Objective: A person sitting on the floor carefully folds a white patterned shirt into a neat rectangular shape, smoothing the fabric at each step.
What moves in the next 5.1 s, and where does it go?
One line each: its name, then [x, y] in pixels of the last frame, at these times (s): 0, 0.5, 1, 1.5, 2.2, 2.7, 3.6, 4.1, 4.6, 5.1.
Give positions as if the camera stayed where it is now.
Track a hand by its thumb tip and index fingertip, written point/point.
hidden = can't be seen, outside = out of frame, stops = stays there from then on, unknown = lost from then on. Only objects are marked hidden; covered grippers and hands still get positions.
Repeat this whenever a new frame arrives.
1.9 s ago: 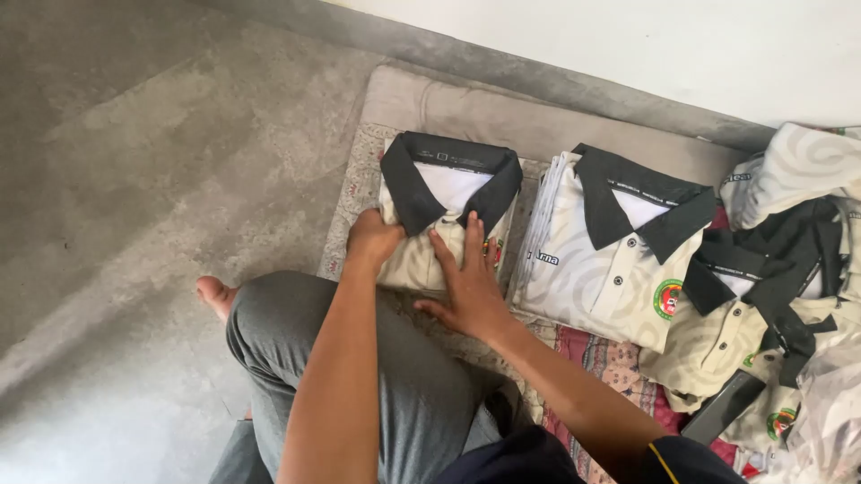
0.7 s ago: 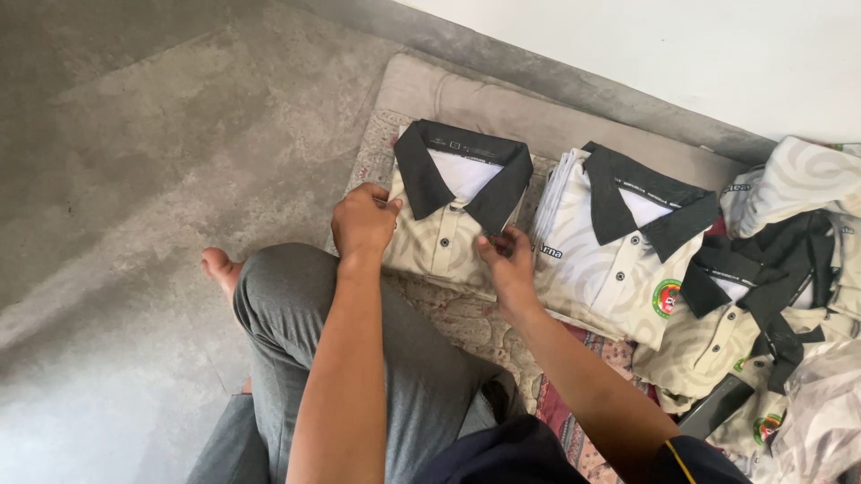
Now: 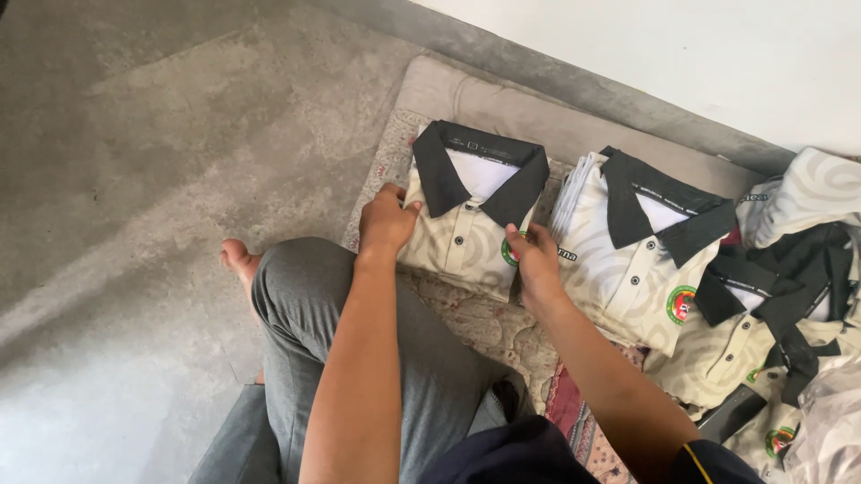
left hand: [414, 204]/[404, 199] [415, 200]/[403, 194] [415, 208]/[402, 193] [420, 210]/[408, 195] [414, 204]/[406, 205] [460, 252]/[447, 251] [454, 263]/[448, 266] [441, 243]/[431, 244] [312, 414]/[306, 413] outside
right hand: [505, 223]/[515, 224] [492, 234]/[502, 231] [492, 238]/[501, 230] [499, 236]/[532, 221] [448, 201]/[454, 162] [470, 165]/[469, 130] [451, 212]/[438, 182] [454, 211]/[435, 204] [344, 304]/[329, 302] outside

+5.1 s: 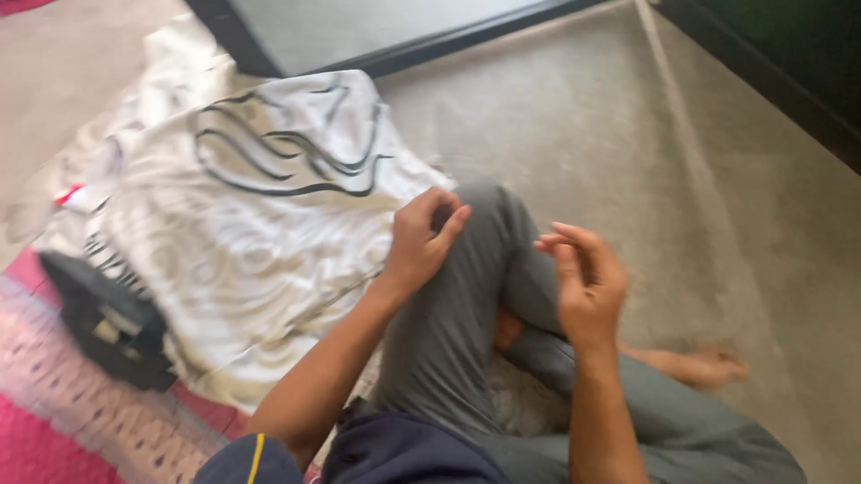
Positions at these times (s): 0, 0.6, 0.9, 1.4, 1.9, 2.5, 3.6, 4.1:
white patterned shirt with black line drawing: [249, 215] [262, 185] [279, 194] [277, 194] [250, 202] [398, 131] [592, 236] [596, 248]
left hand: [470, 210]/[458, 217] [286, 282]/[273, 258] [292, 276]/[286, 267] [272, 288]/[274, 277] [256, 364]/[245, 340] [353, 227]/[347, 226] [503, 201]/[501, 168] [527, 169]/[522, 140]
right hand: [565, 244]/[557, 227] [316, 300]/[300, 251] [295, 276]/[281, 229] [325, 252]/[309, 229] [345, 156]/[335, 138] [595, 119]/[568, 81] [583, 265]/[612, 248] [525, 304]/[583, 267]

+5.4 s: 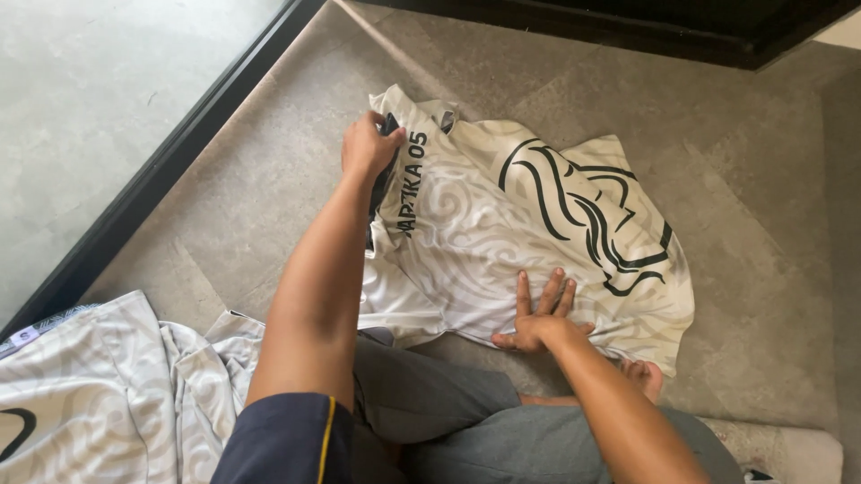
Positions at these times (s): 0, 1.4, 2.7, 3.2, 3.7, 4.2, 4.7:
white patterned shirt with black line drawing: [518, 229] [517, 227] [522, 251] [517, 233] [512, 239] [504, 231] [501, 228]
left hand: [403, 133]/[382, 125] [389, 166]/[383, 124] [390, 321]/[403, 301] [384, 282]/[390, 258] [345, 287]/[355, 263] [351, 240]/[333, 209] [341, 252]/[327, 229]
right hand: [497, 341]/[526, 276] [497, 331]/[525, 272] [512, 349]/[497, 280] [662, 301]/[654, 287] [677, 321]/[662, 304] [683, 292]/[700, 277] [677, 306]/[669, 288]

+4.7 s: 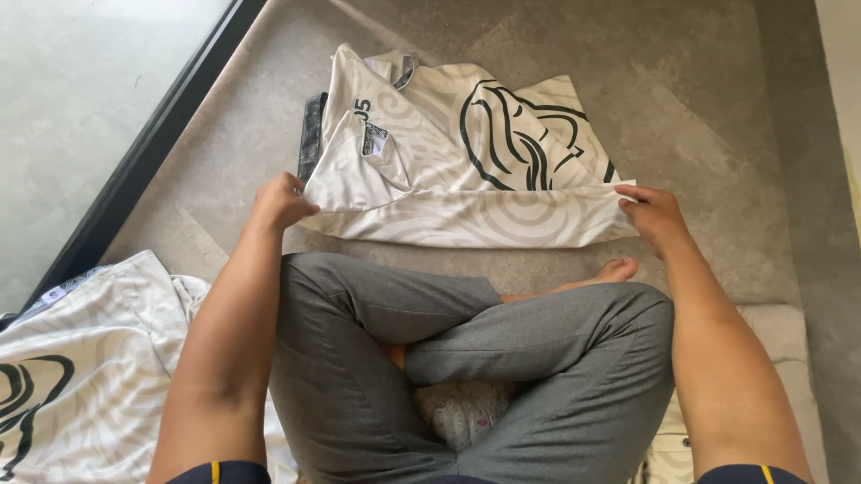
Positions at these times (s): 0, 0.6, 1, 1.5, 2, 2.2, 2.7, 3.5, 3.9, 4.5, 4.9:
white patterned shirt with black line drawing: [457, 161] [454, 156] [456, 169] [447, 171] [452, 159] [451, 153] [443, 148] [444, 139] [441, 116] [433, 112] [453, 138]
left hand: [317, 210]/[301, 191] [297, 202]/[285, 202] [312, 227]/[302, 216] [308, 204]/[298, 196] [303, 206]/[279, 198] [299, 220]/[282, 210] [294, 175]/[259, 162] [297, 31]/[284, 19] [343, 75]/[322, 45] [324, 120]/[296, 69] [317, 170]/[296, 152]
right hand: [624, 204]/[616, 190] [635, 212]/[633, 192] [625, 214]/[618, 200] [616, 215]/[609, 207] [620, 214]/[640, 195] [624, 223]/[638, 208] [607, 179]/[623, 164] [563, 54]/[558, 47] [563, 102]/[570, 66] [554, 127]/[549, 85] [580, 194]/[582, 172]

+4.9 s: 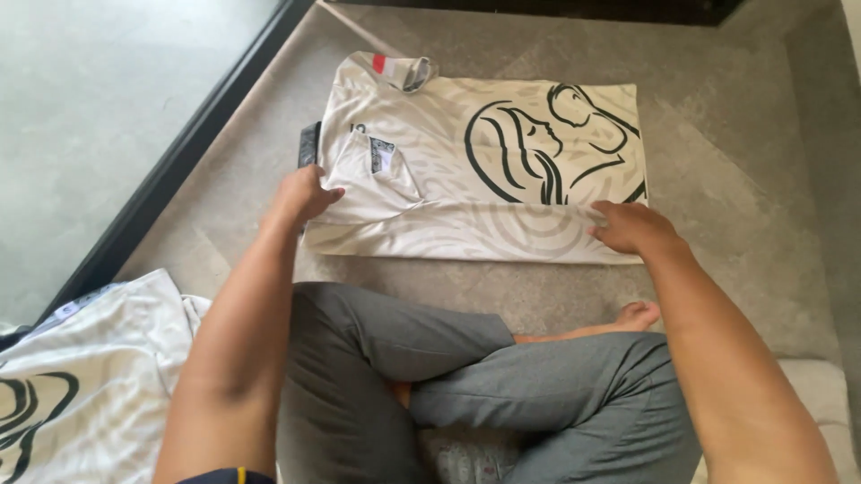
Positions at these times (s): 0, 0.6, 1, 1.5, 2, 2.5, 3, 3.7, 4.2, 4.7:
white patterned shirt with black line drawing: [471, 168] [466, 171] [467, 169] [465, 176] [455, 181] [461, 180] [472, 180] [481, 161] [484, 151] [477, 159]
left hand: [338, 194]/[319, 176] [329, 192]/[310, 186] [322, 168]/[310, 162] [297, 207]/[285, 215] [294, 255]/[296, 249] [291, 253]/[286, 255] [297, 249]/[289, 247] [327, 188]/[314, 179] [334, 163]/[327, 157] [333, 163]/[322, 153]
right hand: [594, 228]/[597, 205] [614, 229]/[611, 221] [630, 216]/[628, 212] [639, 235]/[665, 220] [637, 270]/[640, 259] [647, 274]/[645, 271] [660, 267]/[662, 270] [647, 228]/[653, 203] [636, 212]/[637, 207] [642, 211]/[638, 212]

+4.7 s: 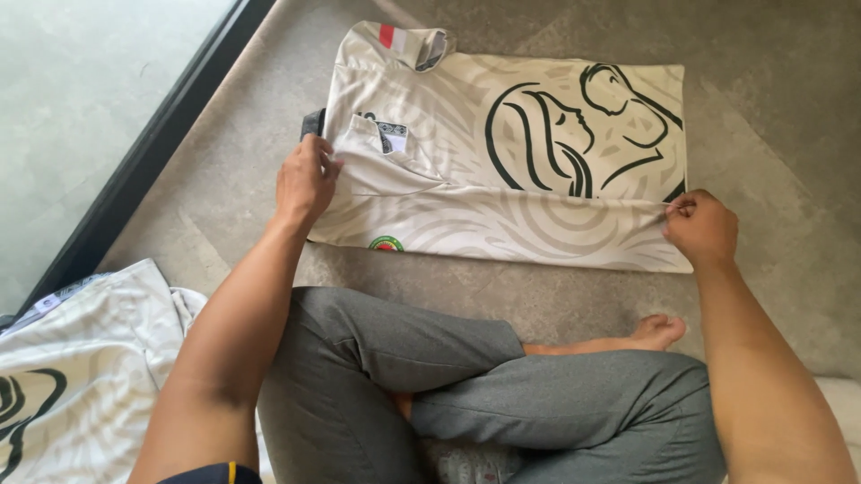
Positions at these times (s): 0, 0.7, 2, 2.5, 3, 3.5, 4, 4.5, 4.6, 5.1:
white patterned shirt with black line drawing: [494, 159] [484, 178] [493, 181] [495, 169] [490, 159] [492, 157] [495, 163] [495, 176] [499, 176] [509, 187]
left hand: [338, 164]/[325, 153] [297, 273]/[301, 256] [310, 255]/[300, 259] [325, 195]/[315, 190] [322, 178]/[312, 170] [323, 176]/[313, 170] [329, 183]/[313, 164] [367, 260]/[365, 256] [368, 263]/[369, 261] [356, 245]/[351, 236]
right hand: [677, 215]/[672, 216] [684, 268]/[692, 273] [695, 279]/[701, 277] [670, 242]/[699, 221] [683, 211]/[687, 210] [694, 212]/[693, 207] [693, 217]/[694, 204] [671, 244]/[667, 239] [669, 243]/[668, 236] [667, 249]/[664, 233]

